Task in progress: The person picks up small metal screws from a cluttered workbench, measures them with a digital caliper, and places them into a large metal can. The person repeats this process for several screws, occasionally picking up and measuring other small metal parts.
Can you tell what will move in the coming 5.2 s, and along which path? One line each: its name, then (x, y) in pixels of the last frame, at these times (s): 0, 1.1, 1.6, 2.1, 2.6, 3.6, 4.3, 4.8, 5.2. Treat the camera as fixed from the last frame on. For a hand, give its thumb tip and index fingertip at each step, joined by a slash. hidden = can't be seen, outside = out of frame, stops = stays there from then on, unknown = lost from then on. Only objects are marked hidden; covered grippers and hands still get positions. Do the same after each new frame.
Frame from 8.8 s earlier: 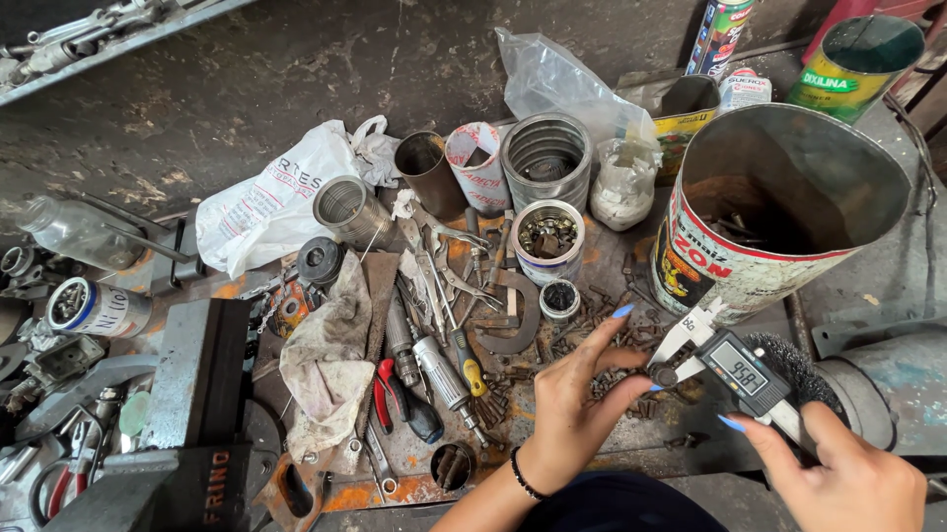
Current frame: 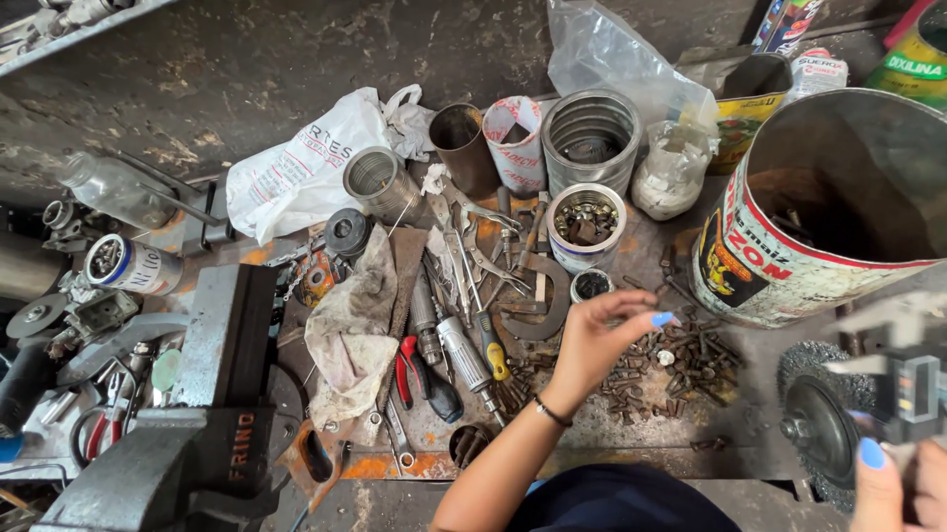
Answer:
digital caliper: (910, 387) (768, 388) (752, 393) (739, 407) (740, 406) (742, 407) (749, 404) (760, 361) (714, 341)
rusty hex bolt: hidden (680, 382) (673, 388) (658, 408) (655, 408) (661, 407) (673, 403) (582, 384) hidden
left hand: (660, 324)/(657, 301) (672, 391)/(670, 372) (665, 396)/(662, 376) (655, 414)/(659, 386) (632, 399)/(637, 367) (640, 406)/(646, 384) (653, 410)/(659, 392) (570, 383)/(574, 370) (450, 450)/(458, 457)
right hand: (863, 443)/(869, 443) (774, 441)/(804, 422) (753, 429)/(813, 463) (742, 446)/(816, 481) (742, 439)/(821, 479) (746, 441)/(821, 479) (753, 448)/(814, 472) (764, 419)/(801, 441) (720, 388)/(749, 398)

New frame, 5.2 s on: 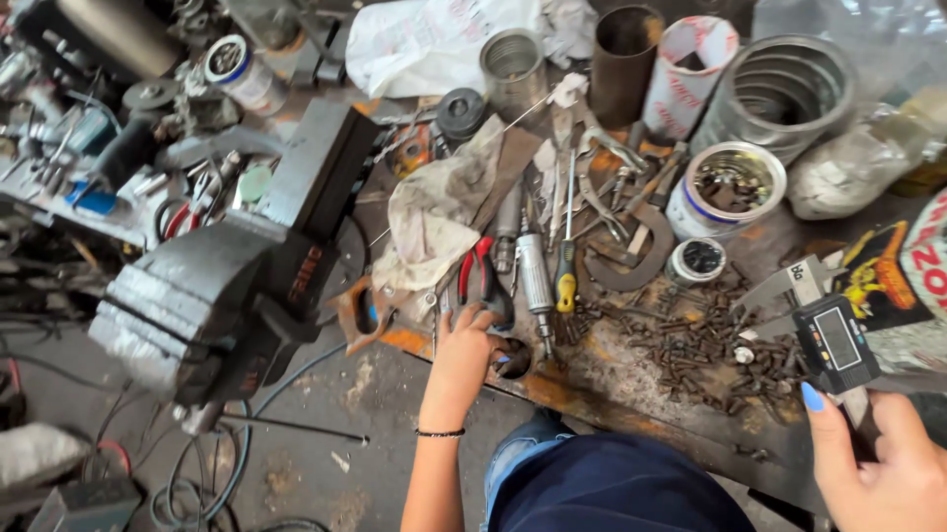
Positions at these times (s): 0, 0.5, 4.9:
left hand: (494, 348)/(498, 357) (505, 349)/(500, 330) (828, 320)/(844, 297)

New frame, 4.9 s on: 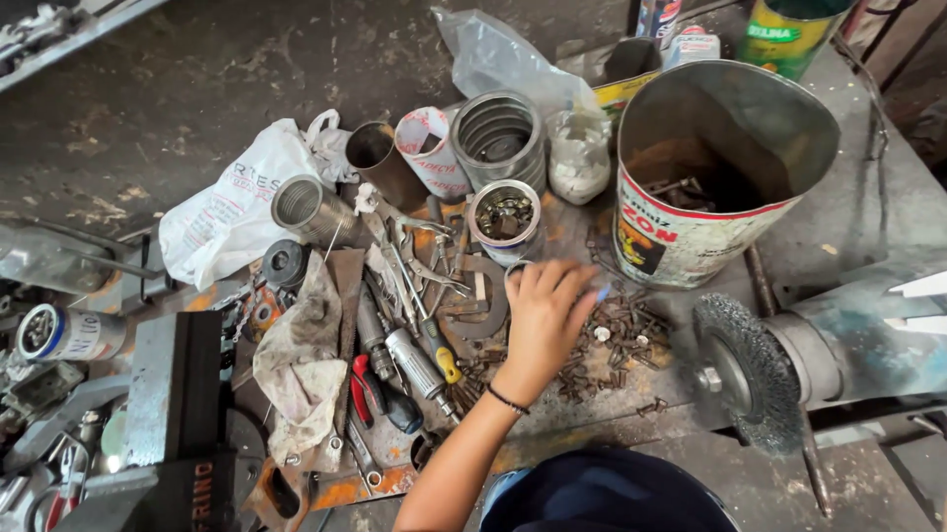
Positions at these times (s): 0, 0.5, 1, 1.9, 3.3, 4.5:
left hand: (598, 295)/(596, 273) (607, 349)/(615, 334) (516, 337)/(511, 319) (291, 513)/(273, 498) (307, 362)/(272, 316) (475, 391)/(501, 373)

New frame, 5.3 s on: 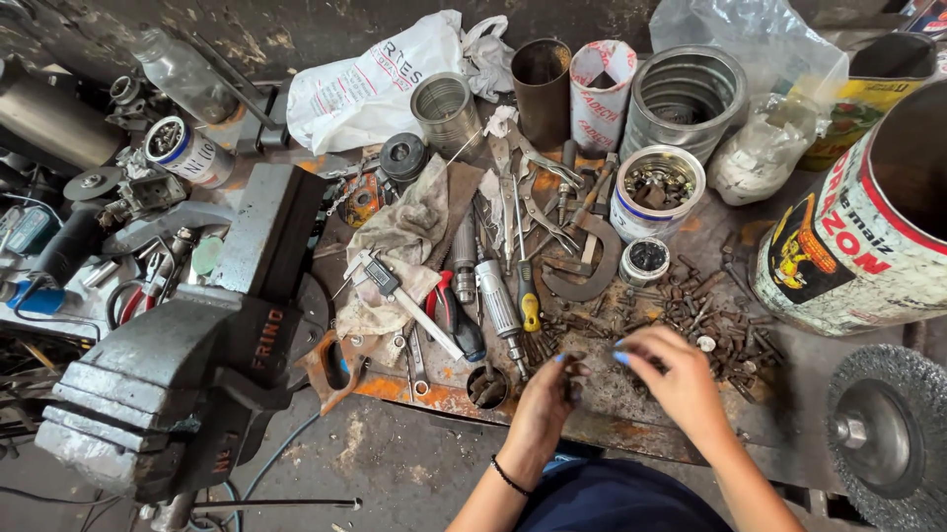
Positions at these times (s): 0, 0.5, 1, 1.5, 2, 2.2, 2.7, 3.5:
handful of rusty screws: (570, 381) (533, 352) (562, 364) (603, 351) (577, 363) (571, 355) (598, 343) (538, 339)
left hand: (561, 356)/(579, 357) (514, 337)/(536, 331) (557, 341)/(575, 331) (584, 334)/(617, 334) (573, 328)/(597, 335) (559, 332)/(588, 331) (594, 341)/(600, 349) (536, 307)/(559, 306)
right hand: (621, 362)/(616, 349) (598, 382)/(588, 361) (647, 334)/(629, 313) (630, 352)/(625, 324) (634, 350)/(620, 328) (633, 346)/(619, 315) (631, 353)/(629, 329) (597, 406)/(593, 394)

